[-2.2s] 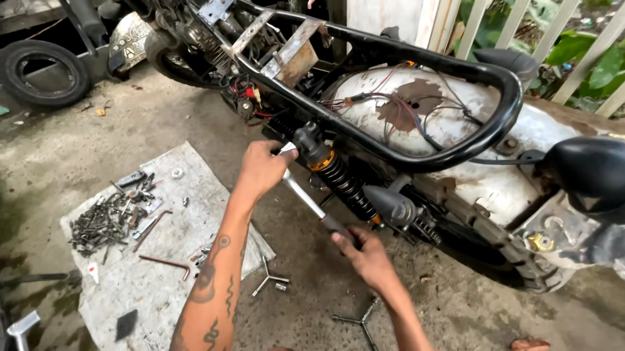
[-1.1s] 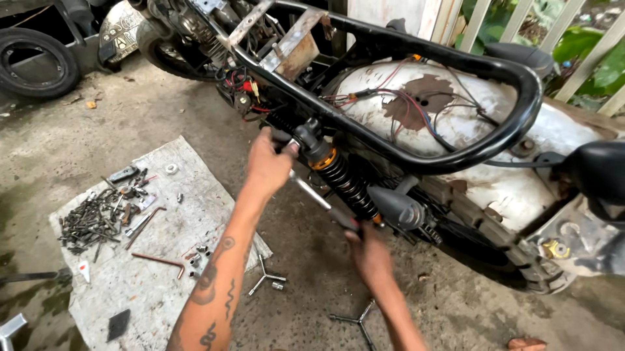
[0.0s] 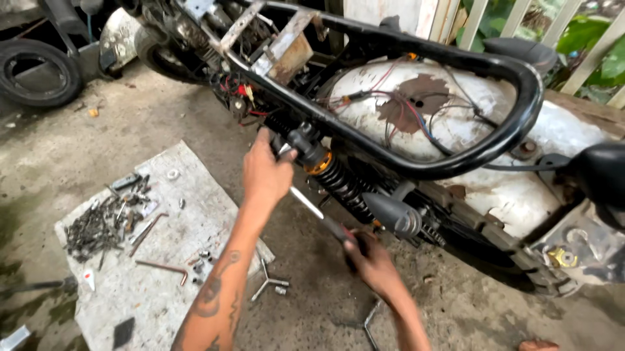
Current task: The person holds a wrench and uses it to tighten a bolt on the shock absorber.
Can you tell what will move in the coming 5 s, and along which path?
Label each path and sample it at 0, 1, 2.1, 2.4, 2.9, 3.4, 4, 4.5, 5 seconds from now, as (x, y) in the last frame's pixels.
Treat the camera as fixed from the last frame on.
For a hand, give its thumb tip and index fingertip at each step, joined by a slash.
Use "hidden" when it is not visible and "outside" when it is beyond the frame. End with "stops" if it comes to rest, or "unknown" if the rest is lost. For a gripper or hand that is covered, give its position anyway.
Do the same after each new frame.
ratchet socket wrench with black and red grip: (319, 214) (307, 196) (328, 216) (307, 202) (315, 217) (316, 204) (326, 217) (320, 207) (315, 220)
left hand: (290, 153)/(277, 142) (284, 157)/(278, 163) (287, 157)/(280, 169) (287, 161)/(279, 167) (291, 159)/(286, 163) (292, 157)/(287, 153) (290, 157)/(286, 162) (285, 166)/(281, 156) (285, 157)/(286, 153)
right hand: (346, 242)/(344, 240) (340, 216)/(335, 216) (377, 253)/(379, 242) (332, 222)/(330, 213) (359, 278)/(368, 247) (343, 223)/(350, 222) (374, 250)/(369, 265) (362, 225)/(364, 225) (355, 248)/(344, 243)

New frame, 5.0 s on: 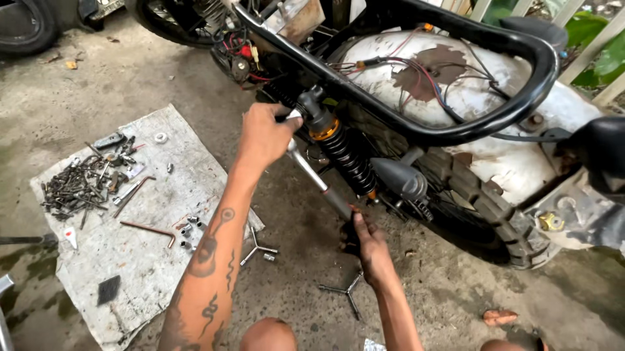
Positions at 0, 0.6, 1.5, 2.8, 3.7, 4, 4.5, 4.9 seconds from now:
ratchet socket wrench with black and red grip: (321, 186) (330, 186) (329, 184) (382, 254) (387, 241) (383, 239) (386, 243) (397, 249)
left hand: (298, 120)/(298, 117) (302, 120)/(300, 112) (303, 126)/(299, 119) (365, 224)/(367, 221) (376, 209)/(373, 209) (378, 214)/(375, 213) (378, 219)/(371, 222) (377, 216)/(374, 214)
right hand: (358, 215)/(346, 211) (366, 227)/(362, 225) (362, 211)/(357, 211) (391, 268)/(402, 269) (398, 268)/(404, 252) (383, 255)/(395, 250) (387, 259)/(397, 255) (412, 272)/(422, 268)

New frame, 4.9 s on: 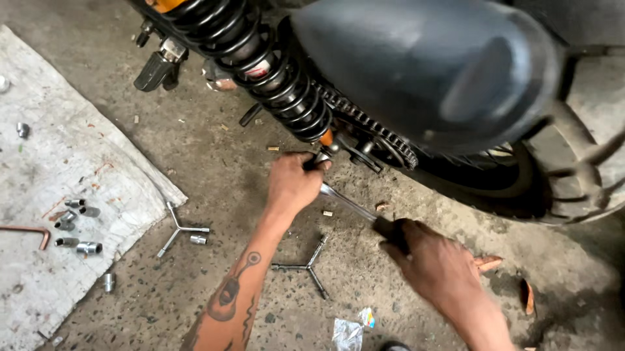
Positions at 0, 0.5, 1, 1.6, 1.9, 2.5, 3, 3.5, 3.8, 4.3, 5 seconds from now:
ratchet socket wrench with black and red grip: (361, 212) (344, 203) (357, 216) (344, 193) (356, 217) (333, 192) (361, 216) (340, 200) (332, 195) (364, 219) (348, 206)
left hand: (329, 166)/(325, 162) (328, 169)/(322, 182) (326, 164)/(317, 174) (325, 167)/(321, 174) (327, 165)/(316, 165) (330, 168)/(325, 171) (332, 167)/(333, 172) (334, 170)/(331, 165) (331, 177)/(321, 169) (334, 168)/(317, 160) (329, 175)/(328, 164)
right hand: (385, 245)/(399, 235) (358, 226)/(354, 211) (377, 257)/(399, 244) (352, 213)/(360, 199) (381, 273)/(388, 239) (337, 199)/(340, 191) (391, 255)/(397, 236) (338, 216)/(346, 203) (325, 206)/(332, 193) (397, 265)/(409, 244) (352, 221)/(358, 221)

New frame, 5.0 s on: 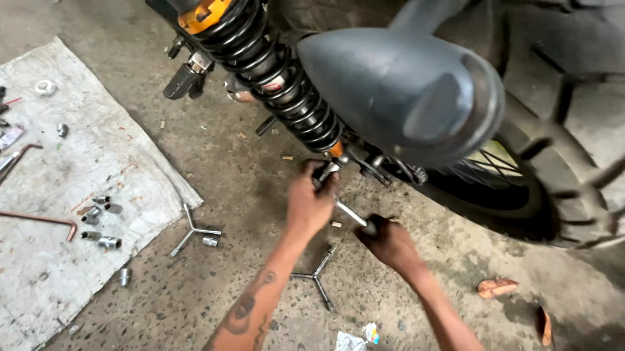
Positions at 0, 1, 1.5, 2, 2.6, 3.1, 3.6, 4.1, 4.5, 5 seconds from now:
ratchet socket wrench with black and red grip: (353, 214) (342, 213) (359, 217) (342, 199) (362, 221) (332, 198) (365, 220) (353, 213) (331, 196) (371, 218)
left hand: (335, 183)/(335, 172) (345, 182)/(332, 174) (349, 181)/(335, 177) (339, 181)/(328, 170) (327, 171)/(326, 170) (336, 177)/(323, 177) (334, 166)/(332, 178) (337, 166)/(327, 172) (340, 184)/(327, 174) (349, 174)/(339, 179)
right hand: (356, 230)/(363, 231) (333, 225)/(338, 227) (364, 239)/(374, 240) (332, 214)/(344, 217) (371, 253)/(392, 248) (336, 201)/(348, 211) (373, 258)/(395, 249) (358, 232)/(369, 234) (316, 186)/(319, 191) (386, 251)/(405, 242)

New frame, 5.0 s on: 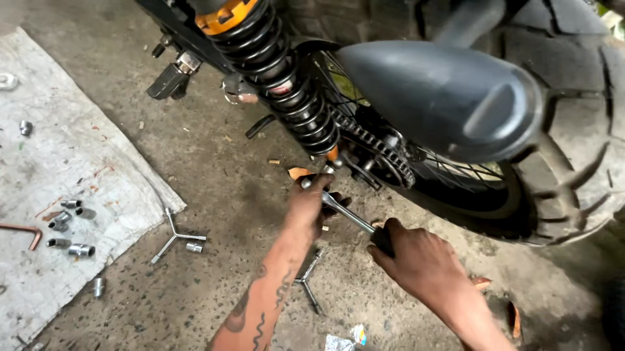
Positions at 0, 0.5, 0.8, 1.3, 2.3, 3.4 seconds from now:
ratchet socket wrench with black and red grip: (355, 218) (323, 198) (335, 212) (351, 216) (353, 222) (356, 221)
right hand: (370, 250)/(388, 241) (331, 221)/(339, 221) (327, 223)/(332, 221) (358, 238)/(371, 240) (360, 252)/(378, 249) (366, 252)/(387, 248)

